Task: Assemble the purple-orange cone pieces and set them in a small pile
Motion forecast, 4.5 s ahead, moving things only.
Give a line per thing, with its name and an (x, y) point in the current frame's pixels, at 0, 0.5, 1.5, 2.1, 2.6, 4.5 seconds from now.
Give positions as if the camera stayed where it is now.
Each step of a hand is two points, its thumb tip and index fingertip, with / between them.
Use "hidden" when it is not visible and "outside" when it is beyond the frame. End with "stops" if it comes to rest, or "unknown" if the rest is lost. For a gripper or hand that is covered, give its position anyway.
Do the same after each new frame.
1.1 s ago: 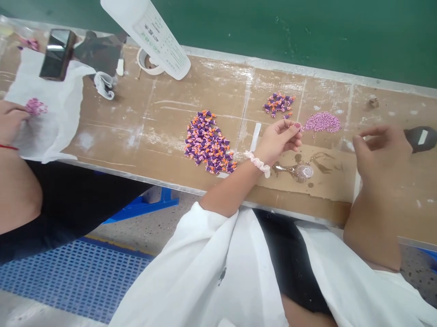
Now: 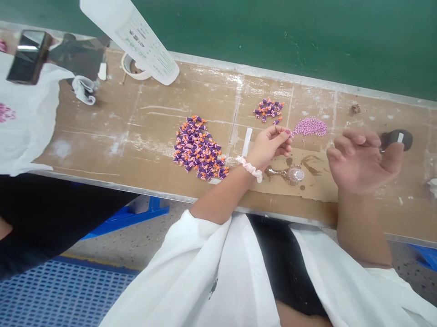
purple-orange cone piece: (290, 134) (290, 134) (284, 123) hidden hidden hidden
left hand: (292, 131)/(289, 135) (291, 130)/(288, 136) (281, 121)/(282, 122) (236, 133)/(235, 130) (221, 149)/(217, 146) (307, 119)/(303, 118)
right hand: (397, 138)/(348, 122) (369, 142)/(352, 147) (331, 141)/(338, 134) (336, 141)/(327, 138) (341, 151)/(332, 155) (343, 145)/(333, 139)

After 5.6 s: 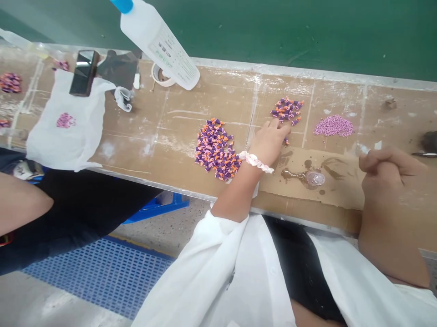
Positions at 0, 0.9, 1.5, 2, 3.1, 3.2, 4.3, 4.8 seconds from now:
left hand: (278, 139)/(287, 136) (285, 139)/(285, 138) (285, 140)/(285, 139) (285, 140)/(286, 139) (358, 178)/(350, 178) (357, 176)/(348, 180) (356, 178)/(340, 187) (356, 181)/(335, 186)
right hand: (377, 169)/(364, 168) (399, 156)/(405, 154) (394, 161)/(394, 169) (398, 162)/(396, 172) (350, 176)/(353, 170) (348, 176)/(351, 169) (341, 180)/(350, 171) (345, 180)/(349, 170)

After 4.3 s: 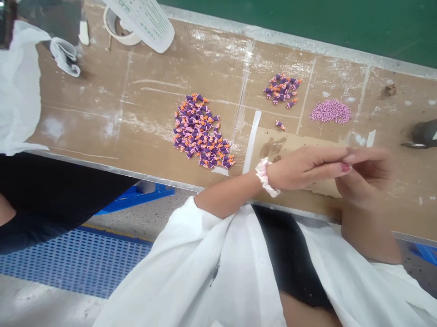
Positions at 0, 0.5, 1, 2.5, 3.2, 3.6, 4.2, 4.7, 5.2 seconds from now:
left hand: (356, 169)/(336, 178) (357, 172)/(331, 177) (358, 170)/(331, 178) (330, 131)/(315, 137) (274, 121)/(281, 123) (281, 115)/(287, 116) (347, 149)/(334, 150) (341, 151)/(332, 154) (332, 156)/(326, 161)
right hand: (338, 171)/(350, 161) (343, 171)/(350, 160) (343, 168)/(351, 159) (371, 149)/(384, 143) (322, 133)/(319, 131) (320, 129)/(321, 131) (340, 145)/(338, 145) (333, 153)/(340, 147) (331, 159)/(336, 157)

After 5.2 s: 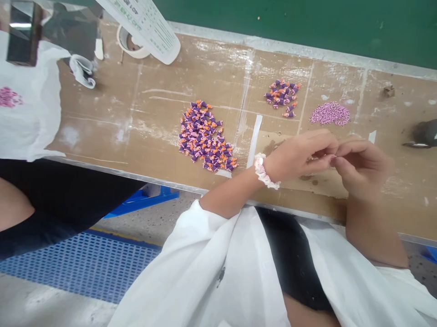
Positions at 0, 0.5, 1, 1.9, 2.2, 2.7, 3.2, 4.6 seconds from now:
purple-orange cone piece: hidden hidden hidden (299, 116) (298, 120) (322, 138) (328, 162) (323, 168)
left hand: (331, 157)/(326, 162) (341, 157)/(332, 162) (287, 114)/(286, 111) (301, 119)/(298, 119) (294, 123)/(299, 124) (326, 142)/(323, 149) (337, 162)/(315, 171) (326, 169)/(312, 181)
right hand: (330, 160)/(335, 158) (338, 159)/(342, 163) (340, 163)/(346, 166) (319, 172)/(325, 178) (315, 174)/(321, 180) (335, 158)/(338, 162) (342, 161)/(346, 167) (325, 173)/(329, 177)

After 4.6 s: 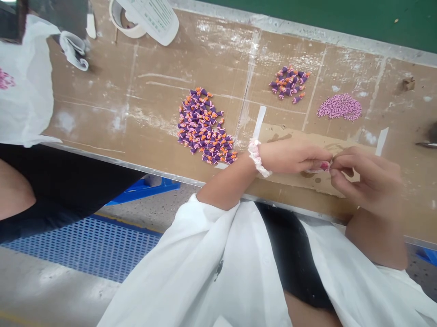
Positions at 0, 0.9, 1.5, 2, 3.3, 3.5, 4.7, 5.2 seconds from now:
left hand: (332, 167)/(316, 179) (296, 77)/(297, 80) (215, 119)/(222, 114) (224, 106)/(223, 108) (221, 104)/(226, 101) (216, 98)/(221, 90) (314, 120)/(311, 122) (319, 131)/(314, 134)
right hand: (330, 171)/(335, 176) (355, 149)/(357, 148) (354, 143)/(351, 144) (340, 136)/(339, 131) outside/(390, 134) outside/(397, 124) (353, 127)/(351, 124) (349, 127)/(349, 126)

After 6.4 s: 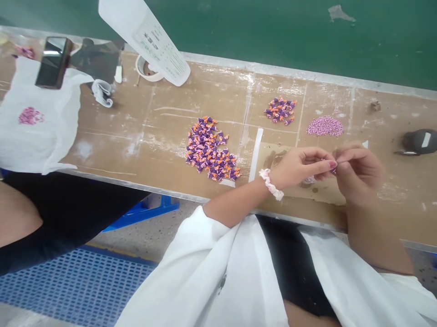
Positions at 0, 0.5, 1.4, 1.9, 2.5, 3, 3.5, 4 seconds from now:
purple-orange cone piece: hidden hidden hidden hidden (310, 146) (331, 170) (331, 170) (324, 171)
thin toothpick: hidden (340, 167) hidden hidden hidden (339, 166) (335, 169) (328, 172)
left hand: (343, 166)/(333, 166) (338, 173)/(333, 172) (329, 171)/(327, 170) (323, 144)/(318, 145) (329, 151)/(314, 150) (340, 168)/(327, 171) (337, 168)/(327, 170) (335, 167)/(320, 170)
right hand: (336, 165)/(337, 163) (346, 169)/(358, 161) (328, 175)/(343, 166) (332, 171)/(344, 161) (313, 184)/(314, 182) (335, 174)/(352, 178) (327, 180)/(346, 180) (326, 180)/(334, 181)

